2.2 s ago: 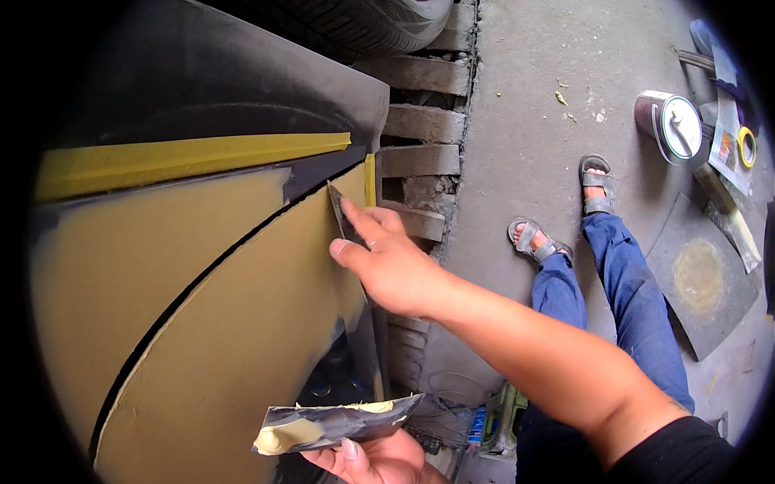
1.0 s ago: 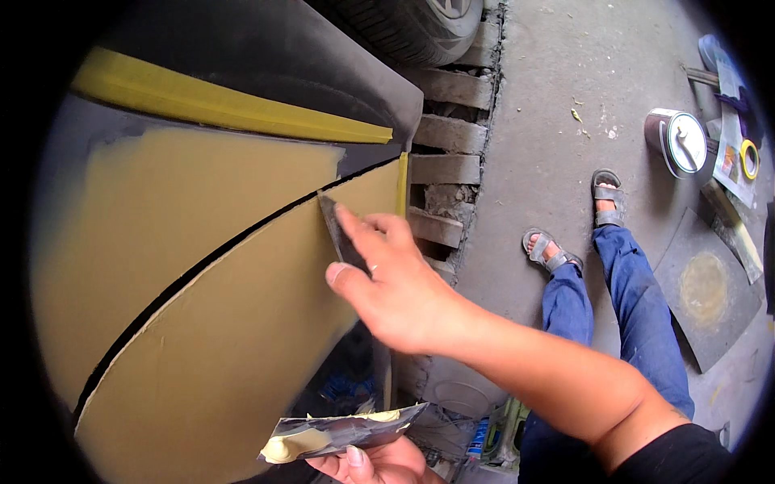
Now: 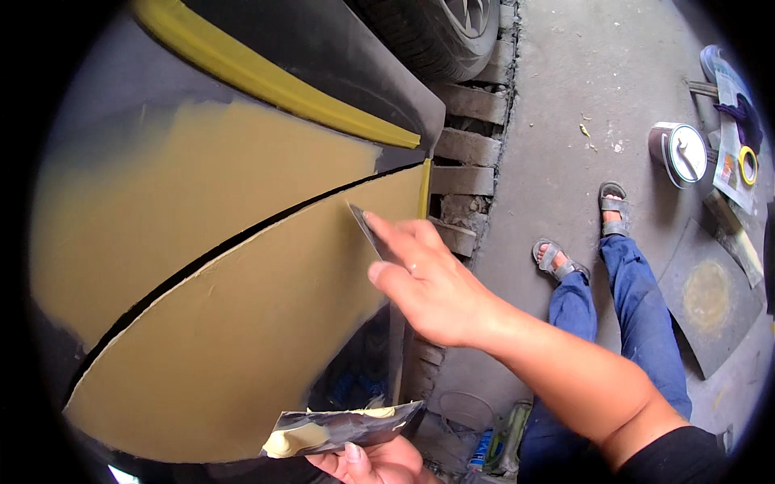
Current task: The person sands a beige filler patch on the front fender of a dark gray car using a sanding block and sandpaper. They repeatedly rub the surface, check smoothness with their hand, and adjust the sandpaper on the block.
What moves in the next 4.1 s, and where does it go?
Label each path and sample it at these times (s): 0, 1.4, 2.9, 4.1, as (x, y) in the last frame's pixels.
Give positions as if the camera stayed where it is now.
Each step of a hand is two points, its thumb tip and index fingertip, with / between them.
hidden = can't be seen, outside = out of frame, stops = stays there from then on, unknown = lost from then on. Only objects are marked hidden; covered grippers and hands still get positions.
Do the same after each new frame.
flat metal putty scraper: (341, 428) (290, 471) (307, 407) (469, 399)
flat metal putty scraper: (371, 236) (319, 333) (420, 386) (362, 221)
left hand: (347, 454)/(298, 429) outside/(255, 478) (345, 449)/(288, 419) (472, 393)/(469, 380)
right hand: (381, 270)/(383, 220) (338, 378)/(312, 320) (439, 428)/(412, 404) (363, 266)/(361, 209)

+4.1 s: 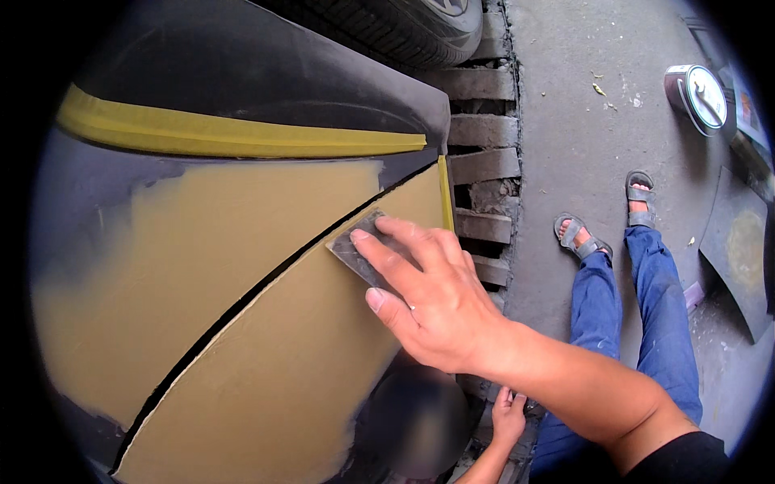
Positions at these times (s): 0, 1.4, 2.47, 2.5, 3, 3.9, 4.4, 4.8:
flat metal putty scraper: (521, 397) hidden hidden hidden (522, 389) (522, 381) (523, 385) (524, 389)
flat metal putty scraper: (369, 250) (367, 251) (327, 301) (333, 307) (379, 237) (387, 226) (301, 353) (348, 261)
right hand: (379, 297)/(366, 238) (378, 294)/(362, 238) (342, 356)/(317, 296) (348, 359)/(323, 299) (376, 265)/(398, 232) (390, 242)/(390, 228) (302, 387)/(308, 315) (346, 291)/(366, 247)

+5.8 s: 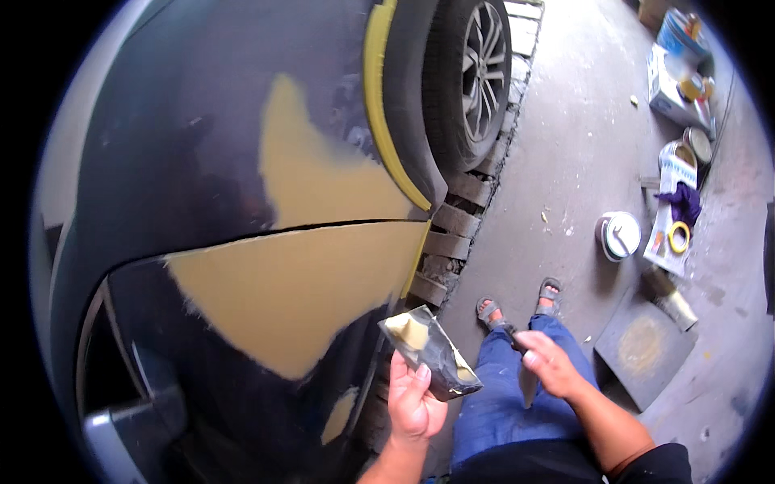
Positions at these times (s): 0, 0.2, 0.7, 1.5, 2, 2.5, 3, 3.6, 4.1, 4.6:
flat metal putty scraper: (430, 352) (456, 381) (394, 446) outside outside outside outside outside (550, 472) (539, 413)
flat metal putty scraper: (526, 367) (540, 379) (538, 388) outside outside outside outside (658, 397) (670, 423) (607, 455)
left hand: (428, 371)/(413, 335) (448, 394)/(448, 351) (392, 460)/(371, 433) outside outside outside outside outside outside/(543, 462) (562, 451)/(558, 446)
right hand: (523, 360)/(515, 337) (556, 382)/(532, 372) (542, 392)/(538, 364) outside/(505, 458) outside outside unknown

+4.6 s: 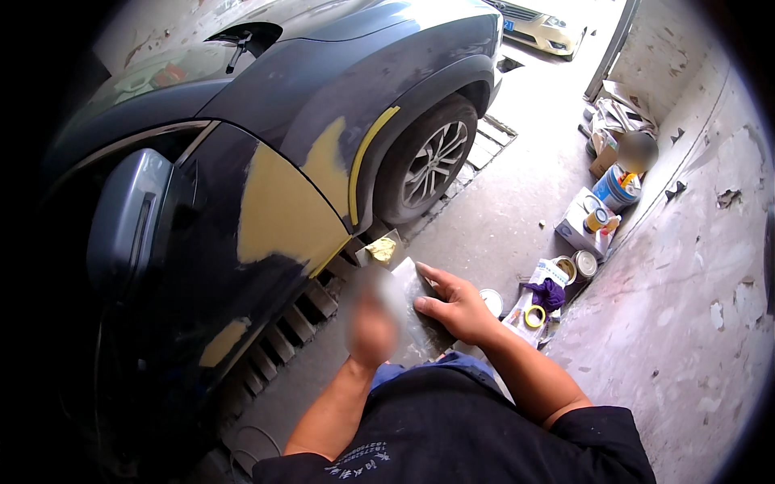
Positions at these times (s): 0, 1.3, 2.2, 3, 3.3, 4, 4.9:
flat metal putty scraper: (381, 257) (399, 287) (414, 315) (423, 319) (433, 286) (469, 267) (430, 316)
flat metal putty scraper: (415, 309) (428, 308) (449, 284) (464, 311) (487, 310) (510, 258) (573, 286)
left hand: (390, 306)/(388, 287) (393, 311)/(406, 281) (401, 321)/(410, 297) (414, 325)/(421, 300) (430, 294)/(430, 271) (463, 272)/(478, 258) (430, 320)/(418, 316)
right hand: (418, 301)/(418, 268) (431, 308)/(433, 268) (460, 295)/(449, 271) (489, 322)/(462, 316) (499, 317)/(500, 283) (515, 262)/(526, 240) (578, 284)/(586, 283)

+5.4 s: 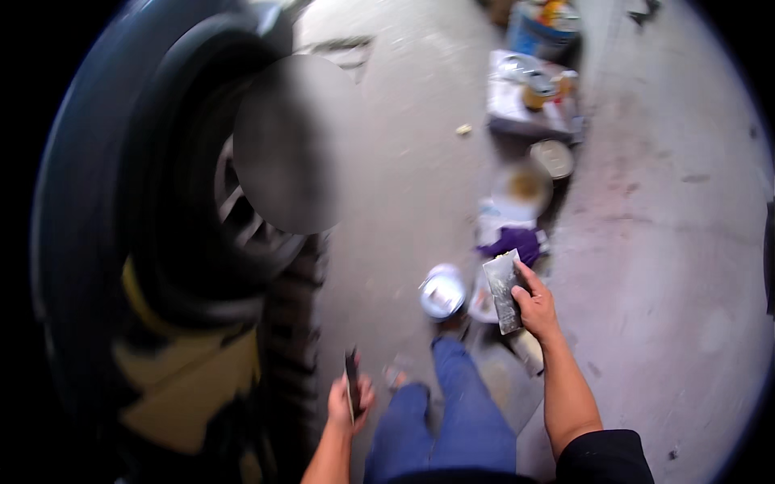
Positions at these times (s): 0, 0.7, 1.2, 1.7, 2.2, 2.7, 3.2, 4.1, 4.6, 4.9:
flat metal putty scraper: (352, 382) (276, 473) outside outside outside outside outside outside outside outside
flat metal putty scraper: (505, 290) outside outside outside outside outside outside outside outside outside
left hand: (346, 376)/(359, 357) (255, 466)/(277, 468) outside outside outside outside outside outside outside outside
right hand: (515, 289)/(516, 262) outside/(275, 479) outside outside outside outside outside outside outside outside/(322, 477)

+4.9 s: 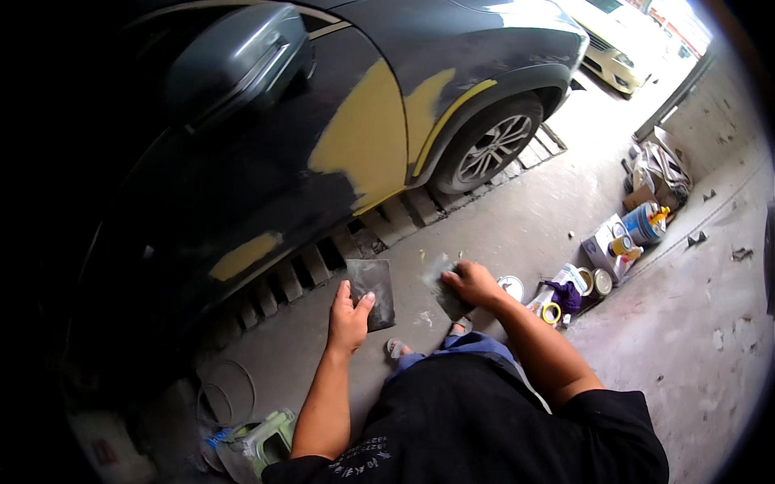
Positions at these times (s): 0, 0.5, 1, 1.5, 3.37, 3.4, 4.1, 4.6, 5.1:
flat metal putty scraper: (371, 294) (376, 281) (397, 316) (368, 328) (384, 285) (389, 290) (371, 291) (356, 269) (360, 263)
flat metal putty scraper: (446, 287) (412, 326) (411, 272) (396, 278) (426, 309) (429, 300) (451, 282) (401, 333) (401, 323)
left hand: (372, 292)/(369, 280) (359, 290)/(385, 276) (387, 320)/(401, 305) (362, 327)/(380, 315) (386, 284)/(383, 263) (391, 286)/(388, 265) (372, 285)/(365, 274) (349, 275)/(347, 251) (354, 275)/(357, 251)
right hand: (444, 275)/(457, 280) (412, 315)/(400, 303) (414, 261)/(407, 243) (403, 278)/(391, 248) (420, 297)/(412, 297) (418, 290)/(410, 293) (441, 270)/(452, 257) (398, 318)/(382, 307) (397, 306)/(382, 298)

